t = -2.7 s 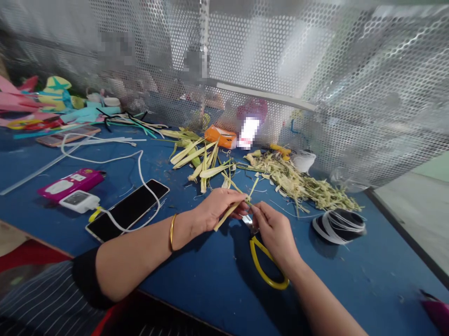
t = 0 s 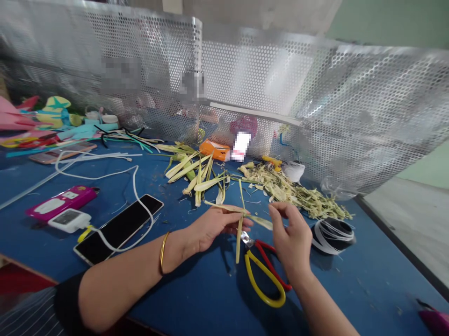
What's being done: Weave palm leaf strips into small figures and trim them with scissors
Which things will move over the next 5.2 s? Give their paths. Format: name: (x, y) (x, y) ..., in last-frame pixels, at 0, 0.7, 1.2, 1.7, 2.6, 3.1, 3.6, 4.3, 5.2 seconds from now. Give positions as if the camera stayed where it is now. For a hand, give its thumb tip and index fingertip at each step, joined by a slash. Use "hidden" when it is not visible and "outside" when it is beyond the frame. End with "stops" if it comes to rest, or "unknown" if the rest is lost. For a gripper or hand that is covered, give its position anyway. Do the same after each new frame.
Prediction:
woven palm leaf figure with loose strip ends: (243, 214) (240, 212) (240, 206) (241, 217) (249, 239) (248, 235) (246, 229) (240, 207) (236, 208)
left hand: (250, 214)/(251, 217) (246, 215)/(248, 212) (242, 208)/(242, 208) (243, 212)/(243, 220) (255, 244)/(246, 256) (257, 226)/(256, 243) (254, 227)/(251, 240) (245, 214)/(247, 205) (241, 210)/(240, 205)
right hand: (268, 208)/(265, 214) (239, 230)/(243, 248) (250, 221)/(252, 216) (238, 232)/(239, 245) (250, 222)/(254, 233) (267, 211)/(261, 210) (253, 215)/(251, 221) (232, 228)/(233, 239) (228, 237)/(228, 254)

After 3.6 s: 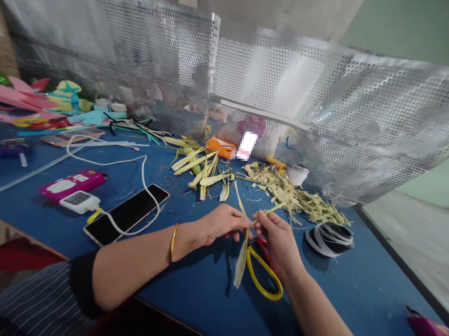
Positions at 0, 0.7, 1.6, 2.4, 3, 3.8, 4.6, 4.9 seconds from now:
woven palm leaf figure with loose strip ends: (249, 224) (244, 203) (241, 203) (234, 197) (233, 202) (239, 219) (235, 202) (233, 204)
left hand: (258, 222)/(253, 234) (249, 209)/(251, 201) (245, 205)/(244, 201) (238, 199)/(237, 199) (237, 204)/(239, 205) (247, 224)/(240, 235) (237, 201)/(236, 204) (237, 204)/(234, 203)
right hand: (257, 211)/(254, 217) (235, 222)/(235, 232) (231, 230)/(230, 246) (234, 209)/(233, 223) (232, 214)/(233, 223) (242, 206)/(244, 216) (234, 204)/(232, 221) (234, 211)/(238, 228)

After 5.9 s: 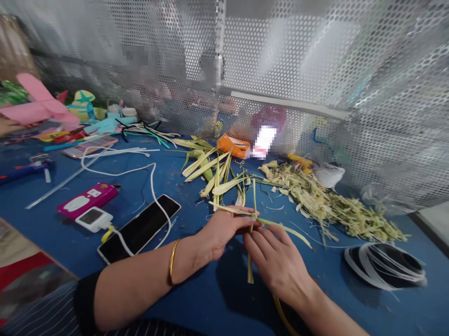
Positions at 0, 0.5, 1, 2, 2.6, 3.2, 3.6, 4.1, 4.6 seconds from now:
woven palm leaf figure with loose strip ends: (254, 217) (251, 217) (262, 215) (256, 222) (256, 220) (254, 224) (259, 233) (258, 233) (259, 237)
left hand: (258, 221)/(256, 213) (256, 218)/(256, 211) (254, 205)/(265, 211) (259, 220)/(261, 219) (261, 221)/(264, 223) (253, 214)/(263, 227) (266, 232)/(263, 241) (264, 231)/(261, 241) (265, 237)/(265, 246)
right hand: (252, 246)/(243, 237) (251, 246)/(246, 246) (261, 251)/(256, 247) (261, 228)/(256, 238) (260, 225)/(260, 243) (267, 221)/(259, 214) (266, 219)/(266, 230) (264, 218)/(265, 231) (276, 211)/(276, 213)

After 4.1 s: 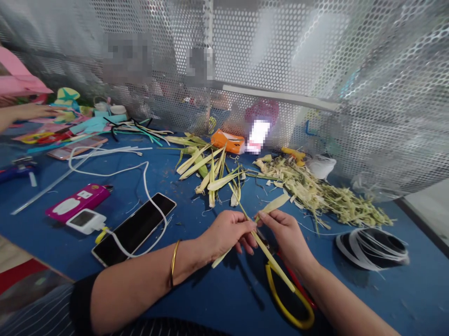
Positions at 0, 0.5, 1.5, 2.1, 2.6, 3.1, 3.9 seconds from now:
woven palm leaf figure with loose strip ends: (253, 226) (255, 230) (248, 218) (249, 216) (250, 217) (253, 219) (243, 209)
left hand: (259, 224)/(256, 234) (261, 230)/(260, 238) (249, 212)/(254, 223) (254, 215)/(254, 223) (260, 216)/(258, 221) (257, 217)/(261, 223) (247, 210)/(248, 213)
right hand: (259, 211)/(260, 223) (271, 204)/(271, 206) (259, 233)/(253, 234) (258, 230)/(253, 235) (247, 241)/(236, 233) (261, 213)/(262, 219) (262, 227)/(252, 222)

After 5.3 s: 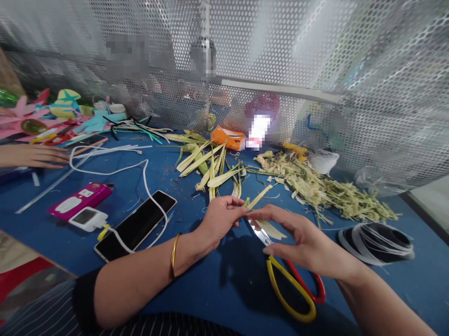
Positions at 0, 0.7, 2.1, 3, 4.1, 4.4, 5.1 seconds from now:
woven palm leaf figure with loose strip ends: (248, 207) (252, 214) (266, 245) (256, 216) (250, 208) (251, 211) (246, 205)
left hand: (250, 210)/(245, 206) (253, 220)/(249, 210) (263, 251)/(266, 258) (259, 222)/(260, 226) (261, 216)/(256, 217) (257, 215)/(254, 216) (254, 208)/(251, 205)
right hand: (263, 238)/(249, 220) (261, 211)/(263, 221) (261, 208)/(268, 223) (272, 196)/(272, 199) (249, 240)/(240, 234) (246, 255)/(234, 247) (253, 227)/(249, 217)

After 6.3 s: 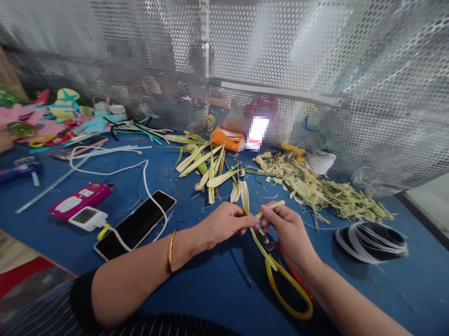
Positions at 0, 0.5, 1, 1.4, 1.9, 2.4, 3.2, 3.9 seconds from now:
woven palm leaf figure with loose strip ends: (253, 220) (253, 227) (259, 236) (260, 235) (254, 222) (258, 227) (253, 205) (252, 206)
left hand: (262, 219)/(255, 232) (261, 234)/(261, 246) (265, 244)/(263, 256) (269, 237)/(268, 251) (263, 215)/(255, 230) (267, 226)/(262, 240) (257, 206)/(260, 208) (259, 208)/(252, 203)
right hand: (259, 205)/(264, 222) (252, 215)/(256, 228) (258, 214)/(260, 227) (260, 209)/(258, 218) (261, 204)/(258, 211) (259, 206)/(261, 216) (290, 198)/(287, 200) (248, 221)/(256, 240)

